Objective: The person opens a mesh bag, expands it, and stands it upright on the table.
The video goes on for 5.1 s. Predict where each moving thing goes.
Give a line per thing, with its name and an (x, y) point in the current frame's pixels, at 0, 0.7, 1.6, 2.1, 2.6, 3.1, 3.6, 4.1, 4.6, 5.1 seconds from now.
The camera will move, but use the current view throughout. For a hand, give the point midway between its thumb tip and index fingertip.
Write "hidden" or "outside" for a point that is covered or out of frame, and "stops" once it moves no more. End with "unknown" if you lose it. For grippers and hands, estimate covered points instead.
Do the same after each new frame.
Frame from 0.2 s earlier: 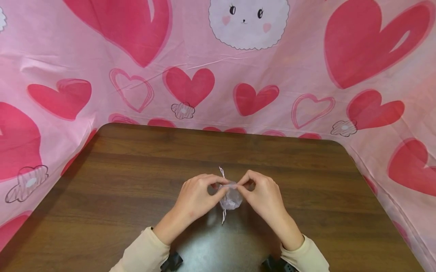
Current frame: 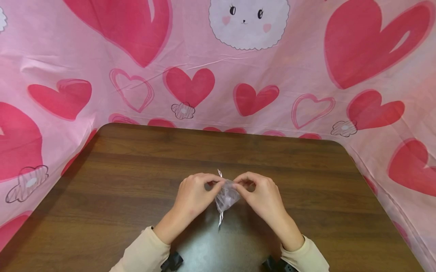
small white mesh drawstring bag: (227, 195) (230, 195) (226, 191) (228, 184) (228, 190) (228, 191) (230, 191) (228, 188) (231, 186) (232, 192)

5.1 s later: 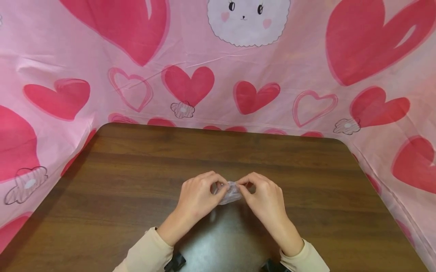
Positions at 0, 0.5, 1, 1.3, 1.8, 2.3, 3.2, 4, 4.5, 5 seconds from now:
left hand: (227, 188) (220, 180) (228, 189) (225, 186) (223, 184) (223, 186) (230, 190) (222, 183) (220, 185) (225, 187)
right hand: (238, 187) (238, 187) (239, 187) (238, 188) (242, 187) (242, 189) (244, 187) (238, 196) (241, 190) (240, 187)

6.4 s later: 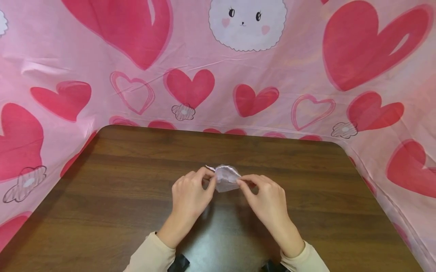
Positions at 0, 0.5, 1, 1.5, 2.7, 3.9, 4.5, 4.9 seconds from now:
small white mesh drawstring bag: (227, 179) (230, 177) (233, 175) (231, 175) (224, 193) (225, 196) (224, 199) (224, 194)
left hand: (213, 178) (214, 177) (220, 180) (210, 180) (217, 182) (218, 189) (213, 191) (213, 189)
right hand: (240, 183) (248, 175) (249, 171) (247, 171) (236, 189) (229, 187) (231, 190) (232, 185)

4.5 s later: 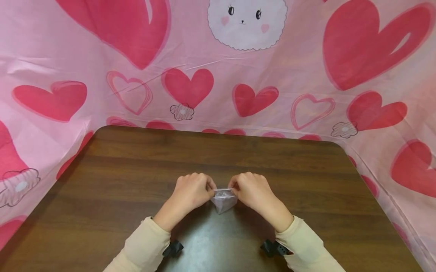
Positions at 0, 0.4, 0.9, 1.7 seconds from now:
left hand: (212, 193) (213, 191) (215, 183) (212, 184)

